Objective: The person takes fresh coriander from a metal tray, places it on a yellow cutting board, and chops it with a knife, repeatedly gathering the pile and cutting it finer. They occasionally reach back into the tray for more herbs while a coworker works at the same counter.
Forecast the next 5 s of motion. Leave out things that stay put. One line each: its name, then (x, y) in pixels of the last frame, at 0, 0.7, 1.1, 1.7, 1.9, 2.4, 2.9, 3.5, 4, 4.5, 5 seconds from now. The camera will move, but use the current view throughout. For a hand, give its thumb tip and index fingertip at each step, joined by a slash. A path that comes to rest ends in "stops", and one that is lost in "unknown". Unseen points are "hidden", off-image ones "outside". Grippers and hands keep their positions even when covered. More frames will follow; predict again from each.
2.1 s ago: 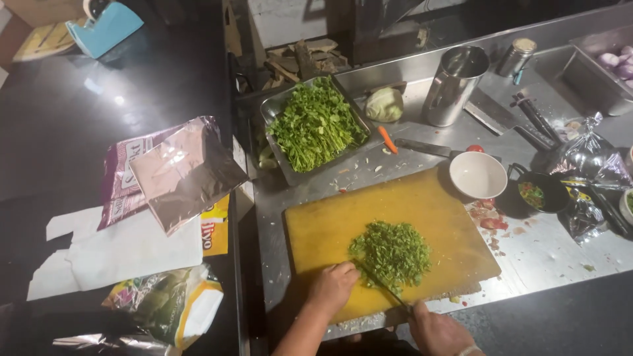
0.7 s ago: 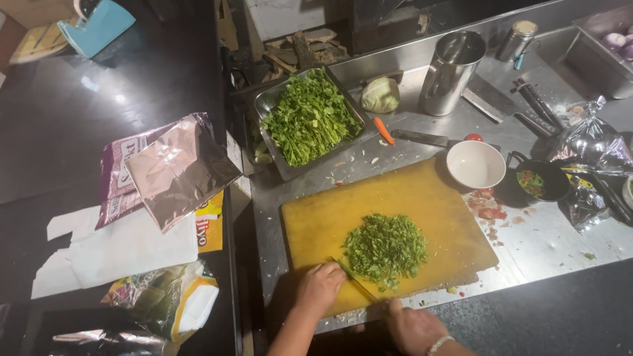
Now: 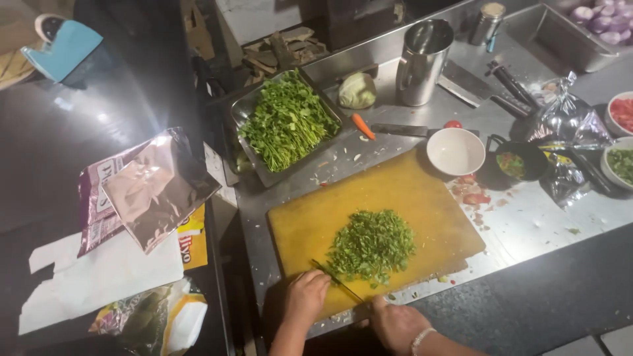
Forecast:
dark-bladed chopping knife: (348, 291) (374, 281) (363, 281) (360, 278) (368, 286) (415, 253) (391, 259) (408, 250) (387, 250) (380, 261) (366, 257)
left hand: (328, 283)/(328, 277) (342, 273)/(347, 269) (342, 271)/(344, 270) (345, 273)/(345, 272) (342, 271)/(341, 273) (348, 255)/(346, 222) (354, 259)/(350, 232) (377, 259)/(379, 258) (357, 233)/(352, 219) (348, 244)/(349, 239) (347, 254)/(347, 249)
right hand: (377, 319)/(383, 311) (396, 307)/(404, 304) (390, 313)/(396, 308) (381, 306)/(390, 304) (389, 312)/(397, 305) (421, 288)/(430, 288) (399, 283)/(412, 285) (421, 285)/(433, 281) (399, 284)/(410, 280) (393, 290)/(404, 285) (378, 277)/(388, 274)

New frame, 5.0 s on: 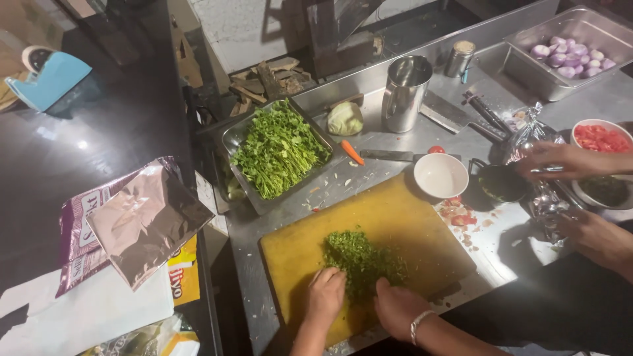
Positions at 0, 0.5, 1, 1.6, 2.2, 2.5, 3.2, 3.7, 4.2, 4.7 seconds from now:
dark-bladed chopping knife: (363, 280) (366, 291) (383, 302) (416, 296) (372, 290) (387, 298) (365, 288) (387, 295) (410, 271) (428, 272)
pile of chopped coriander: (361, 262) (361, 262) (361, 262) (376, 270) (364, 263) (365, 271) (361, 267) (366, 271) (364, 270) (370, 274)
left hand: (344, 278)/(343, 273) (343, 278)/(341, 275) (344, 285)/(341, 279) (362, 239)/(354, 232) (351, 284)/(351, 276) (348, 288)/(352, 278) (339, 291)/(341, 283) (348, 297)/(342, 279) (383, 296)/(380, 255) (374, 252)/(377, 232)
right hand: (376, 300)/(386, 297) (385, 310)/(391, 324) (405, 326)/(412, 315) (416, 322)/(421, 298) (385, 327)/(392, 320) (401, 322)/(411, 318) (379, 310)/(389, 305) (404, 314)/(417, 310) (427, 310)/(438, 301) (438, 312)/(449, 299)

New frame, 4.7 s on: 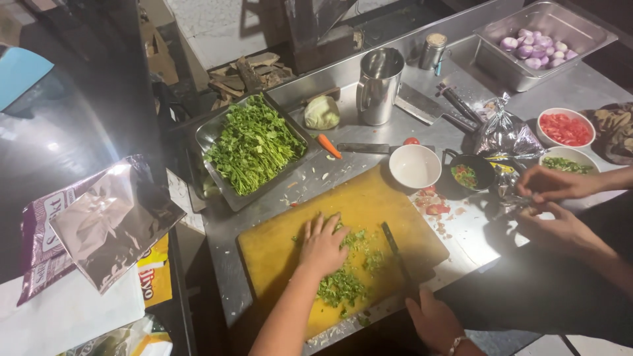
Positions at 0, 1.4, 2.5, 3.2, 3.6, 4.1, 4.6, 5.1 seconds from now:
dark-bladed chopping knife: (401, 262) (342, 271) (357, 275) (347, 258) (347, 255) (350, 257) (350, 262) (354, 274)
pile of chopped coriander: (342, 267) (328, 266) (334, 264) (329, 251) stops
left hand: (347, 245)/(350, 225) (311, 292)/(309, 273) (320, 283)/(324, 251) (280, 255)/(314, 247) (308, 257)/(315, 262) (301, 292)/(299, 284) (321, 267)/(318, 240) (314, 267)/(318, 239)
right hand: (410, 301)/(421, 288) (363, 302)/(375, 297) (383, 301)/(388, 306) (365, 289)/(371, 286) (365, 289)/(371, 280) (142, 246)/(158, 248) (81, 346)/(88, 351) outside

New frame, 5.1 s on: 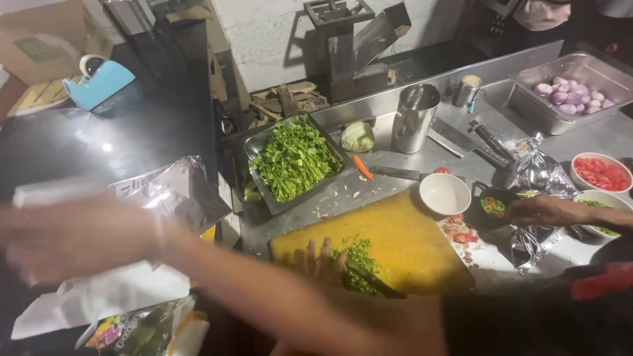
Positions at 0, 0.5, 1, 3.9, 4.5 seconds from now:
dark-bladed chopping knife: (379, 285) (390, 294) (380, 290) hidden hidden
left hand: (337, 279)/(344, 253) (339, 272)/(343, 261) (337, 285)/(356, 261) (290, 142)/(288, 123) (294, 135)/(292, 127)
right hand: (57, 238)/(48, 230) (410, 320)/(413, 291) (415, 324)/(413, 291) unknown

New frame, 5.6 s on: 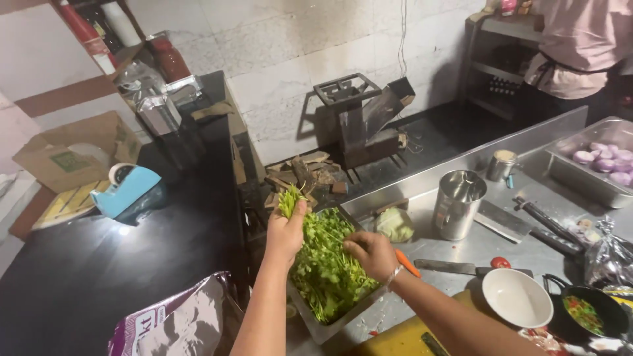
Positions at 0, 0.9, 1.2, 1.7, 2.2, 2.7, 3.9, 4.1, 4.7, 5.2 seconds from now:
dark-bladed chopping knife: (437, 349) (437, 349) (437, 349) (437, 349) (437, 349) outside outside outside outside outside
bunch of fresh coriander sprigs: (302, 220) (288, 226) (277, 235) (315, 322) outside outside outside outside outside outside
left hand: (301, 202)/(304, 204) (288, 203)/(288, 203) (266, 213)/(267, 211) (315, 288)/(311, 280) outside/(362, 350) outside outside outside outside outside
right hand: (344, 246)/(346, 239) (356, 300)/(340, 291) (352, 283)/(354, 271) outside outside outside outside outside outside outside

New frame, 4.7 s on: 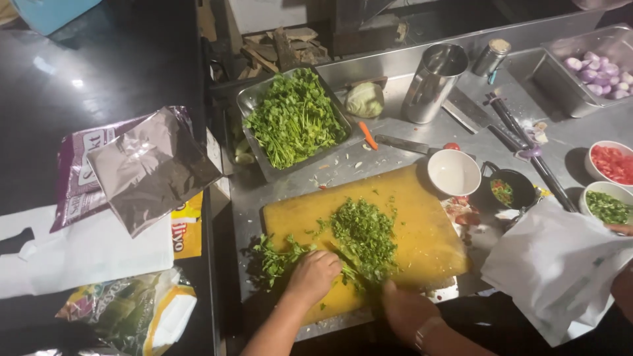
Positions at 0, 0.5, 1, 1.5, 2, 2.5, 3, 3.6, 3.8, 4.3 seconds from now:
dark-bladed chopping knife: (367, 276) (380, 293) (376, 291) (370, 286) (355, 278) (385, 268) (410, 268) (369, 281) (377, 288) (365, 282)
right hand: (390, 298)/(394, 293) (405, 315)/(408, 305) (397, 317)/(404, 295) (385, 315)/(386, 296) (377, 308)/(382, 306) (400, 302)/(406, 299) (500, 292)/(498, 274) (386, 311)/(393, 304) (396, 324)/(402, 307) (386, 311)/(391, 302)

